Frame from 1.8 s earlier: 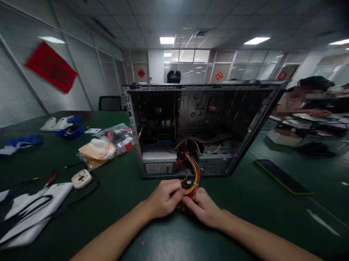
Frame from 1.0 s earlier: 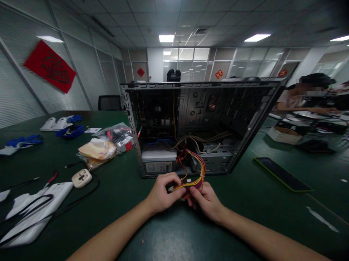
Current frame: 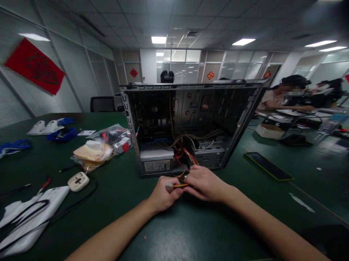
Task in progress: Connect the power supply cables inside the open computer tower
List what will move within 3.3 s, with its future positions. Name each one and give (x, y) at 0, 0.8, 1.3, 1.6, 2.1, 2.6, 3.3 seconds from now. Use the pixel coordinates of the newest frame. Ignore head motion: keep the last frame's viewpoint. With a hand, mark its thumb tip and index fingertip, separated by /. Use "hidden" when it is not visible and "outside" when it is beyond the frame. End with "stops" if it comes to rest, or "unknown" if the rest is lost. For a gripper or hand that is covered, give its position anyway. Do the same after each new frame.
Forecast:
multicolored power cable bundle with white 24-pin connector: (180, 186) (151, 126) (150, 125) (153, 125) (152, 124) (153, 125) (150, 125)
left hand: (184, 190)/(179, 195) (187, 195)/(178, 201) (189, 198)/(181, 206) (186, 192)/(178, 201) (183, 188)/(175, 197) (184, 191)/(178, 199) (185, 187)/(178, 198)
right hand: (185, 188)/(187, 187) (153, 128)/(157, 130) (153, 127)/(157, 129) (155, 127)/(159, 129) (155, 127)/(158, 129) (156, 127)/(160, 130) (151, 127)/(155, 130)

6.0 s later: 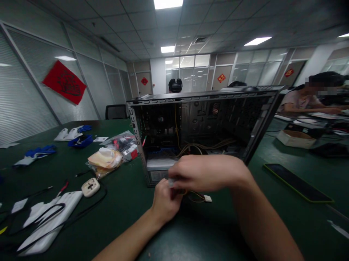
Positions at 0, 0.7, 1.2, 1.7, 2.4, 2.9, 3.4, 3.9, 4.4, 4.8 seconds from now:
multicolored power cable bundle with white 24-pin connector: (172, 185) (187, 188) (190, 190) (193, 189) (190, 193) (194, 192) (193, 193) (189, 189) (189, 186) (190, 179)
left hand: (183, 189)/(182, 195) (182, 181)/(182, 193) (193, 193)/(190, 199) (190, 188)/(191, 193) (188, 196)/(192, 199) (192, 197)/(192, 197) (189, 196)/(191, 200) (185, 191)/(189, 188) (188, 191)/(191, 191) (190, 190)/(191, 190)
right hand: (175, 189)/(178, 190) (192, 181)/(189, 191) (193, 182)/(193, 194) (194, 181)/(195, 193) (192, 188)/(196, 200) (194, 185)/(195, 196) (190, 200)/(195, 204) (189, 200)/(190, 199) (192, 196)/(193, 198) (193, 182)/(196, 191)

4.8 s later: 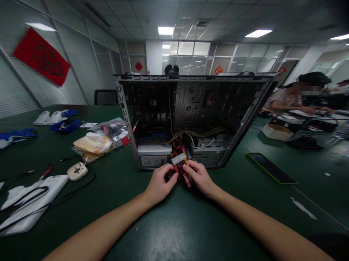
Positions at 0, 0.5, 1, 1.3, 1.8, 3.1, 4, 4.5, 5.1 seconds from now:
multicolored power cable bundle with white 24-pin connector: (179, 164) (182, 165) (180, 165) (180, 166) (182, 172) (185, 177) (183, 174) (184, 173) (179, 177)
left hand: (178, 173)/(178, 174) (175, 168)/(176, 171) (177, 170)/(178, 174) (175, 168)/(175, 174) (178, 175)/(178, 178) (183, 181)/(180, 182) (183, 177)/(184, 180) (183, 178)/(182, 180) (185, 185)/(182, 188)
right hand: (182, 166)/(184, 175) (185, 166)/(189, 179) (183, 168)/(187, 181) (185, 165)/(188, 180) (180, 181)/(177, 180) (180, 184)/(176, 179) (178, 184)/(178, 182) (179, 182)/(178, 181) (175, 185)/(174, 183)

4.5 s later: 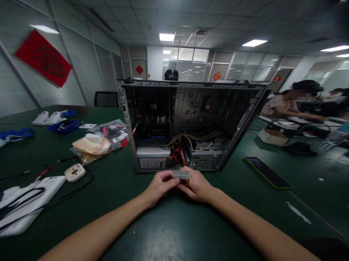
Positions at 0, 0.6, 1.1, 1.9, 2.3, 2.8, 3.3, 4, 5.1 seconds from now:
multicolored power cable bundle with white 24-pin connector: (182, 176) (178, 179) (174, 176) (176, 173) (174, 176) (174, 179) (155, 133) (150, 125) (150, 124)
left hand: (182, 180)/(181, 183) (183, 188)/(180, 191) (177, 182)/(175, 172) (178, 181)/(180, 162) (170, 170)/(176, 162) (170, 172)/(175, 168) (175, 176)/(177, 186) (177, 181)/(180, 191) (176, 178)/(177, 186)
right hand: (177, 185)/(176, 184) (174, 188)/(172, 185) (170, 189)/(166, 183) (175, 186)/(170, 186) (174, 186)/(170, 182) (173, 189)/(175, 187) (158, 141)/(160, 141) (149, 127)/(153, 128) (149, 123)/(154, 129)

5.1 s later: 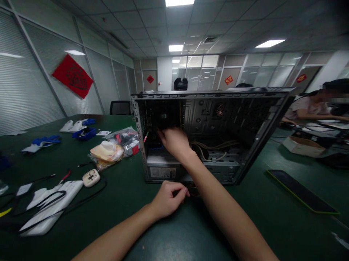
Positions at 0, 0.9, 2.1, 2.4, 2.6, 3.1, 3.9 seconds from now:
multicolored power cable bundle with white 24-pin connector: (160, 133) (170, 165) (181, 198) (180, 200) (181, 199) (194, 189) (187, 189)
left hand: (187, 189)/(189, 199) (175, 179)/(182, 187) (182, 186)/(176, 208) (183, 187)/(178, 205) (184, 188)/(180, 203) (189, 198)/(194, 193) (177, 189)/(183, 186)
right hand: (160, 132)/(165, 137) (172, 173)/(177, 175) (177, 207)/(172, 182) (176, 209)/(171, 185) (176, 207)/(172, 186) (195, 200)/(189, 181) (186, 198)/(181, 182)

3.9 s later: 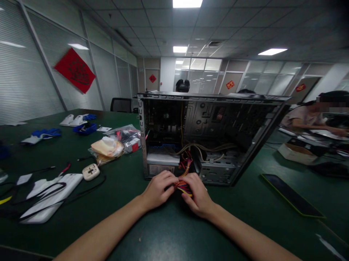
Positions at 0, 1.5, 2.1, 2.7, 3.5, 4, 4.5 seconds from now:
multicolored power cable bundle with white 24-pin connector: (184, 186) (165, 188) (182, 191) (186, 197) (192, 212) (196, 209) (198, 182)
left hand: (175, 186)/(180, 184) (171, 172)/(175, 171) (174, 181)/(175, 179) (173, 184)/(180, 183) (179, 193)/(184, 188) (178, 195)/(185, 190) (180, 195)/(189, 194)
right hand: (183, 195)/(178, 180) (168, 206)/(166, 199) (189, 198)/(186, 194) (182, 216)/(178, 190) (187, 215)/(175, 204) (189, 212)/(175, 204) (194, 187)/(182, 199)

